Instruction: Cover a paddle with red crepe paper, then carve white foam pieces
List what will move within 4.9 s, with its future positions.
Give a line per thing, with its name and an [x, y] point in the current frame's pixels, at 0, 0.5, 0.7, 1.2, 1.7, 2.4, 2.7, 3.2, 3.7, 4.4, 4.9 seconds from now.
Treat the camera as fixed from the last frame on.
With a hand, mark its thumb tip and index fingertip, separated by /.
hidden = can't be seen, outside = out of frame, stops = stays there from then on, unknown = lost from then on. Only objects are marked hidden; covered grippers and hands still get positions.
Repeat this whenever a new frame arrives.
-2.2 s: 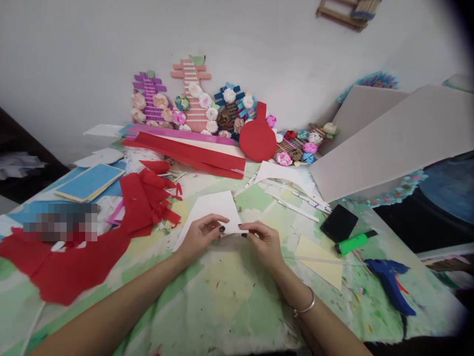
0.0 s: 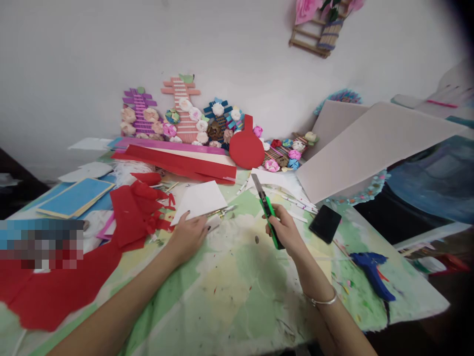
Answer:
small white foam piece: [213, 223] [226, 232] [229, 239] [228, 238] [210, 227] [203, 227] stops
green utility knife: [268, 212] [243, 222] [245, 222] [243, 224] [232, 223] [222, 239] [220, 240] [216, 240] [215, 241] [215, 242] [212, 239]
left hand: [208, 227]/[210, 225] [214, 240]/[218, 235] [213, 250]/[223, 243] [223, 241]/[222, 229] [210, 230]/[212, 230] [206, 227]/[206, 233] [206, 228]/[205, 231] [207, 228]/[206, 230] [204, 228]/[206, 232] stops
right hand: [269, 217]/[267, 210] [241, 231]/[246, 236] [240, 236]/[244, 235] [237, 240]/[243, 236] [240, 240]/[236, 232] [233, 254]/[223, 232] [232, 256]/[222, 233] [231, 256]/[221, 233] [230, 257]/[219, 234] [232, 259]/[221, 236] [230, 255]/[219, 233]

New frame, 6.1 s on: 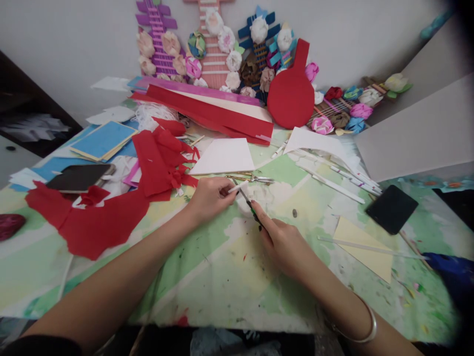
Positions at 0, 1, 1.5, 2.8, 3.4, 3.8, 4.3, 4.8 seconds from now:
small white foam piece: [238, 187] [240, 187] [237, 185] [305, 311] [305, 311] [303, 301] stops
green utility knife: [253, 211] [255, 214] [251, 211] outside [312, 349] [310, 338] [308, 344] [311, 355]
left hand: [236, 192]/[236, 197] [235, 190]/[235, 194] [233, 188]/[232, 192] [295, 322]/[284, 320] [298, 323]/[286, 323] [295, 311]/[283, 311] stops
right hand: [267, 231]/[253, 202] [267, 233]/[254, 205] [264, 233]/[251, 204] outside outside outside outside outside

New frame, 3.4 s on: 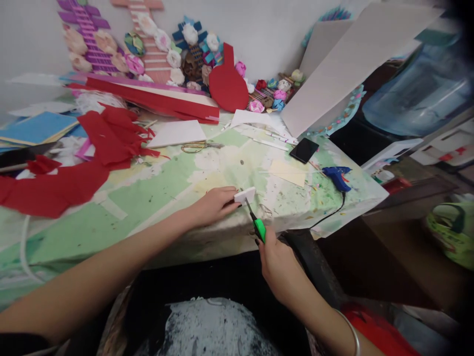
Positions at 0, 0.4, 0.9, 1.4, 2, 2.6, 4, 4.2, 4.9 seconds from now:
green utility knife: [258, 225] [257, 222] [258, 228] [259, 232] [262, 241] [263, 240] [269, 243] [269, 242] [262, 232]
right hand: [261, 244]/[260, 236] [261, 240]/[261, 234] [261, 246]/[262, 241] [264, 250]/[263, 247] [264, 261]/[264, 256] [266, 259]/[266, 257] [272, 263]/[270, 259] [272, 262]/[269, 257] [266, 250]/[266, 244]

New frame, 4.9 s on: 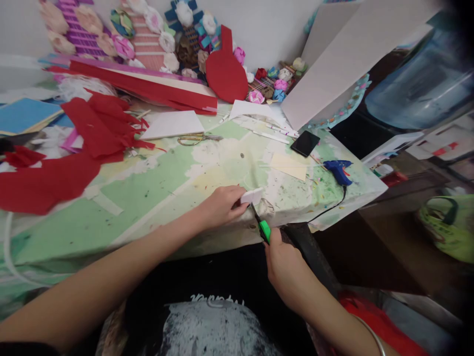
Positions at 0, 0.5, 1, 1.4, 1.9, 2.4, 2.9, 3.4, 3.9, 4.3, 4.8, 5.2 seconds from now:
small white foam piece: [251, 197] [243, 193] [201, 142] [205, 145] [206, 152] [207, 152] [206, 150] [204, 150] [205, 157] [203, 148] [202, 160] [203, 166]
green utility knife: [263, 227] [269, 229] [285, 190] [249, 131] [219, 133] [222, 131] [222, 129] [221, 135] [223, 138] [227, 128] [215, 138] [212, 141]
left hand: [247, 204]/[242, 207] [243, 198]/[236, 203] [209, 144]/[210, 146] [211, 147]/[212, 151] [211, 154]/[211, 157] [209, 155]/[211, 157] [209, 156]/[210, 157] [208, 155]/[209, 156] [210, 160]/[210, 161] [204, 151]/[207, 152] [207, 161]/[206, 166] [207, 168]/[209, 175]
right hand: [268, 245]/[267, 239] [275, 247]/[273, 244] [293, 198]/[290, 204] [237, 140]/[245, 141] [210, 148]/[213, 138] [210, 145]/[214, 137] [211, 146]/[214, 136] [209, 146]/[213, 135] [211, 144]/[217, 138] [214, 138]/[222, 130] [203, 153]/[206, 142] [201, 152]/[207, 150]

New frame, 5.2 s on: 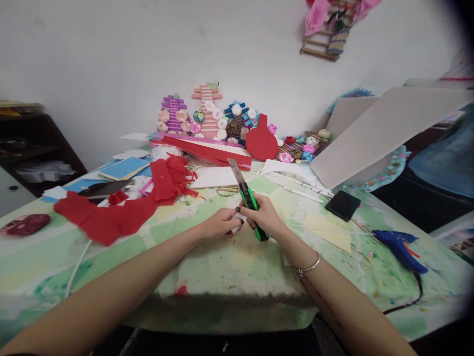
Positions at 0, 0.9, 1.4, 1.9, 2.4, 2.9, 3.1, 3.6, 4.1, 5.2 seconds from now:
small white foam piece: [237, 222] [241, 202] [238, 213] [230, 201] [237, 209] [229, 200] stops
green utility knife: [249, 200] [263, 193] [256, 196] [254, 198] [245, 195] [252, 201] stops
left hand: [241, 223]/[241, 230] [242, 208]/[244, 207] [243, 215]/[243, 215] [240, 208]/[233, 202] [244, 208]/[237, 221] [238, 202]/[234, 203] [239, 207]/[235, 206] [239, 208]/[234, 211] [240, 210]/[233, 212] [235, 208]/[231, 208]
right hand: [239, 209]/[243, 207] [252, 194]/[252, 192] [245, 200]/[246, 198] [242, 204]/[245, 200] [243, 209]/[241, 206] [241, 211]/[252, 209] [244, 207]/[257, 213] stops

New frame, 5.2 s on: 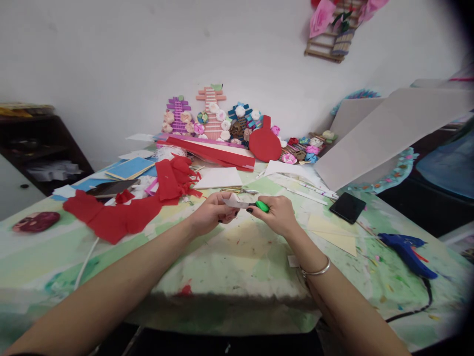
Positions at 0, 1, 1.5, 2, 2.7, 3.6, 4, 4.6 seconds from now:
small white foam piece: [233, 201] [235, 203] [235, 202] [237, 206] [235, 206] [237, 210] stops
left hand: [239, 209]/[235, 209] [242, 211]/[238, 211] [242, 209]/[236, 212] [244, 213]/[238, 216] stops

